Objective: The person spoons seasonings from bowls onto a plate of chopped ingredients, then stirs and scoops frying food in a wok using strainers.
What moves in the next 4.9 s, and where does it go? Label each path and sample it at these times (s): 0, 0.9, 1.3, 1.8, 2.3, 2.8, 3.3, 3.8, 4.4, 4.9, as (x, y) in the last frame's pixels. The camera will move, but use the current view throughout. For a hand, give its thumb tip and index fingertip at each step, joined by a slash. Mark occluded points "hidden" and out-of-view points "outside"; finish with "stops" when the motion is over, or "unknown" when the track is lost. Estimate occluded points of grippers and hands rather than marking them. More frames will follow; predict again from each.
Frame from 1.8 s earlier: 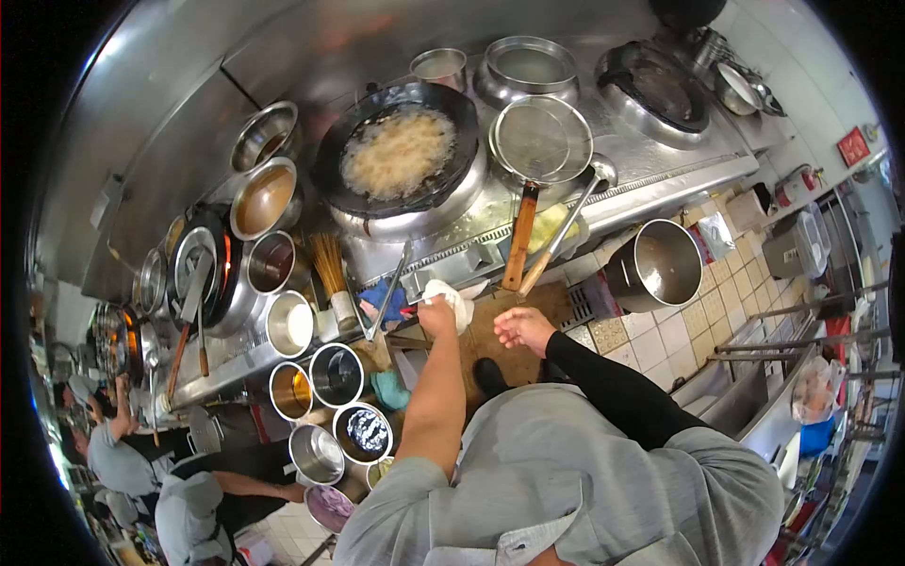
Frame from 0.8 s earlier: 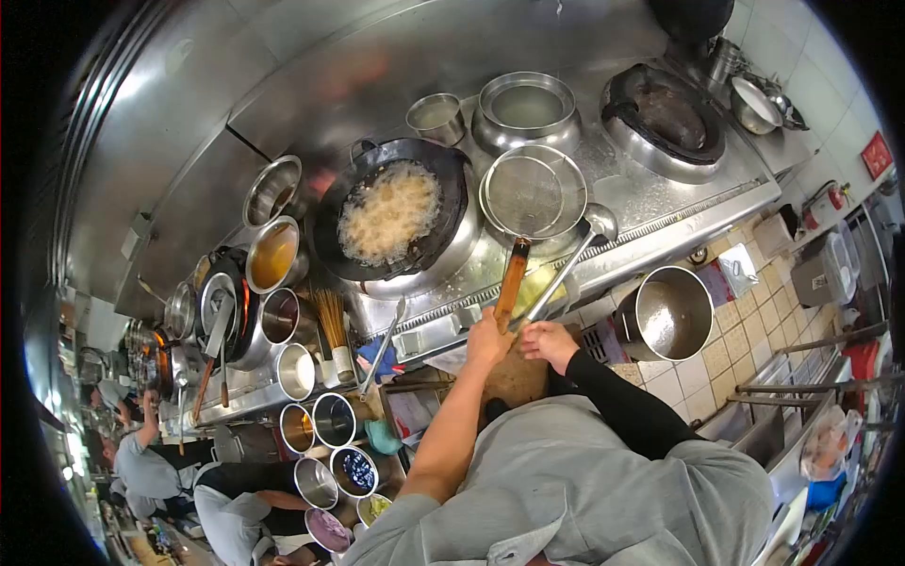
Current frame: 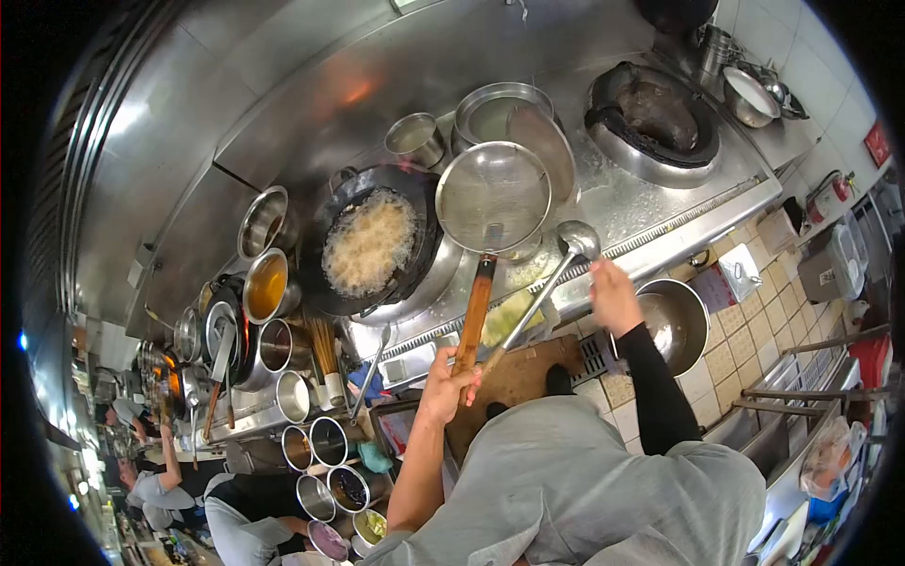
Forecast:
large wooden-handled strainer: (492, 202) (503, 221) (497, 230) (501, 221) (501, 221) (501, 221) (505, 222) (300, 206) (313, 266) (306, 261)
metal-handled mesh skimmer: (543, 153) (479, 114) (356, 172) (339, 203) (339, 223) (511, 94) (539, 113) (387, 133) (369, 228) (339, 228)
left hand: (479, 370)/(465, 355) (475, 366)/(472, 359) (452, 385)/(455, 381) (426, 435)/(429, 434) (417, 397)/(411, 393) (455, 376)/(457, 372) (476, 347)/(482, 346) (357, 407)/(346, 386) (367, 378)/(361, 372) (352, 379)/(346, 378)
right hand: (597, 272)/(597, 254) (540, 191)/(542, 178) (427, 208)/(429, 203) (390, 238)/(389, 239) (405, 261)/(397, 268) (566, 175)/(565, 159) (582, 196)/(585, 184) (470, 232)/(469, 218) (408, 290)/(409, 294) (402, 297)/(408, 304)

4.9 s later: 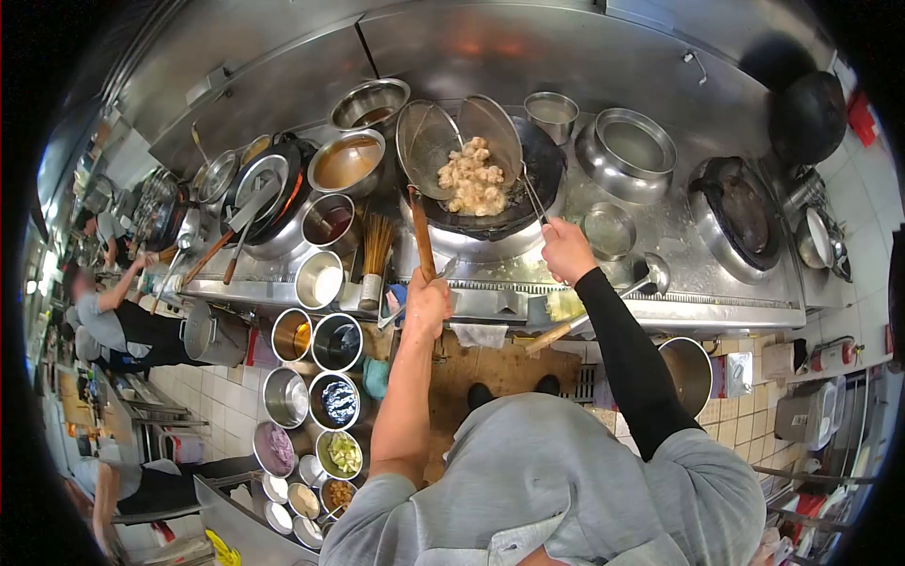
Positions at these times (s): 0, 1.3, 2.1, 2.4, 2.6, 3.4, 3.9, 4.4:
large wooden-handled strainer: (431, 153) (404, 134) (552, 94) (605, 155) (598, 209) (617, 210) stops
metal-handled mesh skimmer: (492, 141) (463, 161) (619, 106) (657, 177) (643, 203) (622, 214) stops
left hand: (444, 282)/(438, 278) (423, 281)/(421, 269) (566, 261)/(563, 242) (603, 280)/(602, 268) (589, 301)/(589, 295) (515, 363)/(521, 348) (527, 347)/(527, 339) (541, 341)/(539, 333)
right hand: (547, 229)/(545, 239) (537, 249)/(539, 245) (674, 277)/(682, 257) (679, 313)/(683, 298) (662, 318)/(656, 308) (594, 366)/(591, 367) (471, 547)/(464, 551) (483, 563)/outside

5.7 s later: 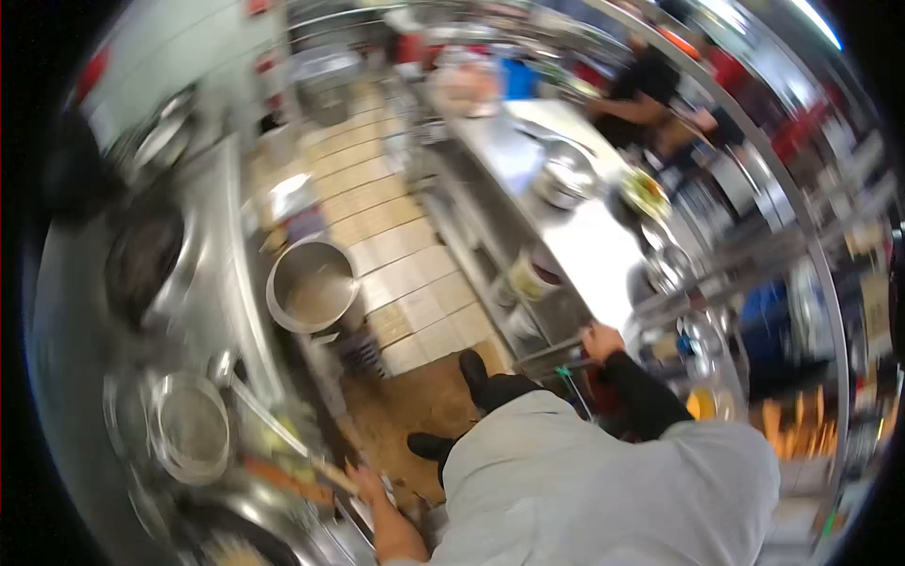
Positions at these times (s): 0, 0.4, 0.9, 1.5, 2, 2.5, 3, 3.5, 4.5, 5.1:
plate of chopped vegetables: (645, 194) (645, 194) (644, 192) (617, 231) (600, 248) (606, 293) (645, 406) (649, 436) (648, 451) (648, 452)
small metal seasoning spoon: hidden hidden hidden hidden (651, 496) (651, 496) (660, 501) (653, 501) (622, 533) (626, 525)
left hand: (358, 466)/(350, 465) (424, 430)/(421, 428) (424, 316)/(424, 317) (555, 237)/(550, 243) (573, 241)/(579, 242) (584, 294)/(591, 286) (636, 396)/(639, 394) (645, 420)/(651, 416) (645, 431)/(652, 428) (646, 433)/(653, 430)
right hand: (583, 329)/(590, 334) (625, 214)/(621, 220) (638, 205)/(639, 205) (615, 254)/(611, 256) (604, 397)/(589, 404) (635, 511)/(629, 524) (659, 513)/(654, 511) (652, 519)/(649, 515) (632, 543)/(629, 542) (624, 539)/(620, 535)

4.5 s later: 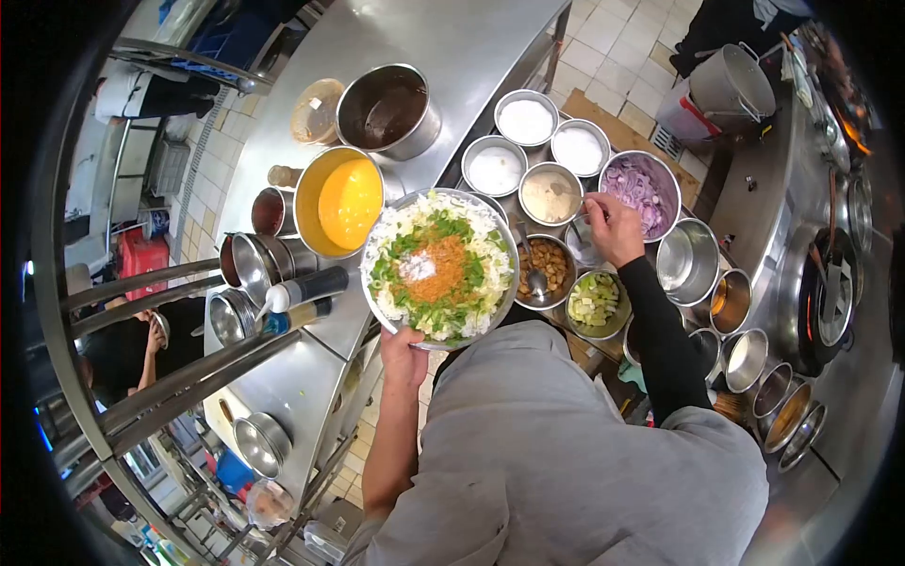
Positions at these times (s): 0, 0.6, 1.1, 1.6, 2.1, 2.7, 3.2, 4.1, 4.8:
plate of chopped vegetables: (440, 267) (440, 272) (438, 274) (448, 267) (446, 267) (443, 275) (445, 278) (360, 338) (316, 351)
small metal seasoning spoon: (578, 226) (563, 205) (565, 205) (546, 223) (561, 198) (559, 195) (540, 208) hidden hidden
left hand: (418, 334)/(406, 295) (419, 339)/(408, 298) (419, 341)/(408, 302) (425, 332)/(415, 297) (425, 334)/(412, 300) (422, 340)/(410, 306) (422, 345)/(410, 309) (396, 385)/(371, 382) (349, 397)/(341, 389)
right hand: (593, 203)/(592, 200) (587, 207)/(582, 207) (602, 208)/(594, 207) (615, 225)/(598, 220) (597, 200)/(591, 198) (590, 195)/(584, 195) (585, 219)/(581, 210) (642, 148)/(631, 131) (495, 288)/(484, 279)

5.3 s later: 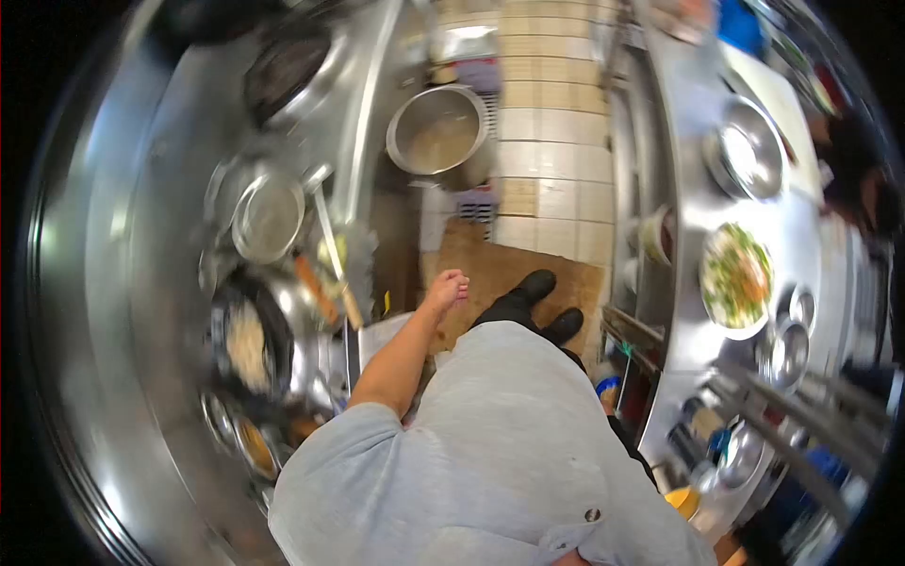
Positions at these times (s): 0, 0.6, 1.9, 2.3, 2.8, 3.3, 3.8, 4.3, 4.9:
white cloth towel: hidden (375, 347) (392, 341) (383, 333) (387, 336) stops
metal tongs: hidden (337, 404) (337, 404) (337, 404) (337, 404) (337, 404) (337, 404) (337, 404) (312, 409)
left hand: (467, 279)/(464, 276) (384, 368)/(385, 379) (381, 345)/(375, 349) (349, 359)/(351, 352) (370, 358)/(373, 345) (380, 360)/(379, 352) (391, 362)/(392, 359) (364, 431)/(346, 439) (328, 440)/(326, 445)
right hand: (586, 410)/(588, 412) (611, 294)/(609, 293) (410, 351)/(411, 352) (344, 344)/(360, 363) (369, 357)/(377, 367) (388, 365)/(391, 360) (397, 360)/(396, 354) (363, 287)/(367, 285) (355, 350)/(360, 350)

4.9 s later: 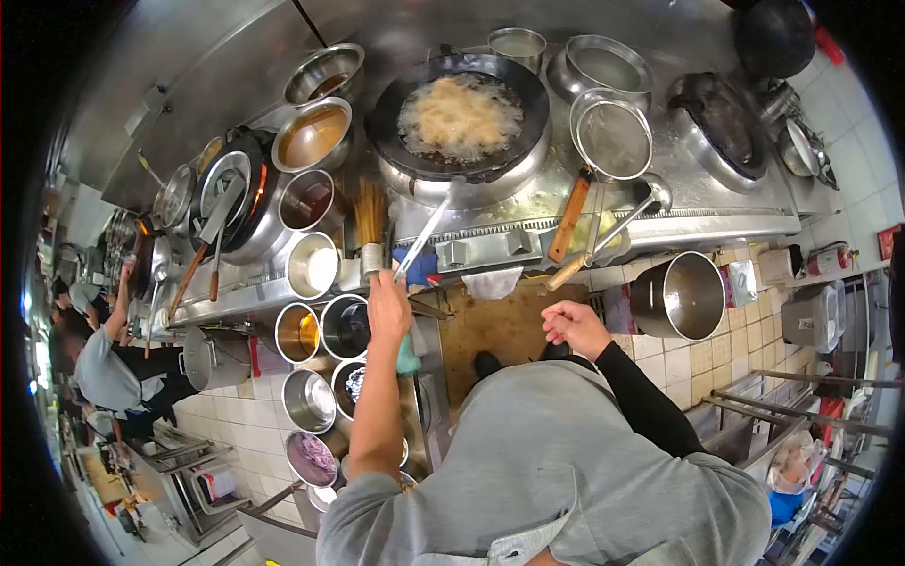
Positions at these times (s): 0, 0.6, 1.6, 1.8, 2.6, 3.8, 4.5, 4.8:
metal tongs: (421, 239) (539, 220) (634, 75) (639, 78) (732, 231) (654, 308) (657, 277) hidden
left hand: (403, 282)/(393, 278) (535, 322)/(512, 282) (546, 421)/(540, 422) (530, 408)/(525, 407) (473, 391)/(468, 393) (624, 368)/(620, 366) (503, 346)/(501, 348) (549, 250)/(542, 248)
right hand: (550, 316)/(545, 316) (553, 242)/(540, 235) (655, 84)/(655, 86) (659, 87)/(658, 88) (731, 263)/(742, 255) (647, 326)/(641, 336) (651, 292)/(655, 295) (605, 253)/(593, 257)

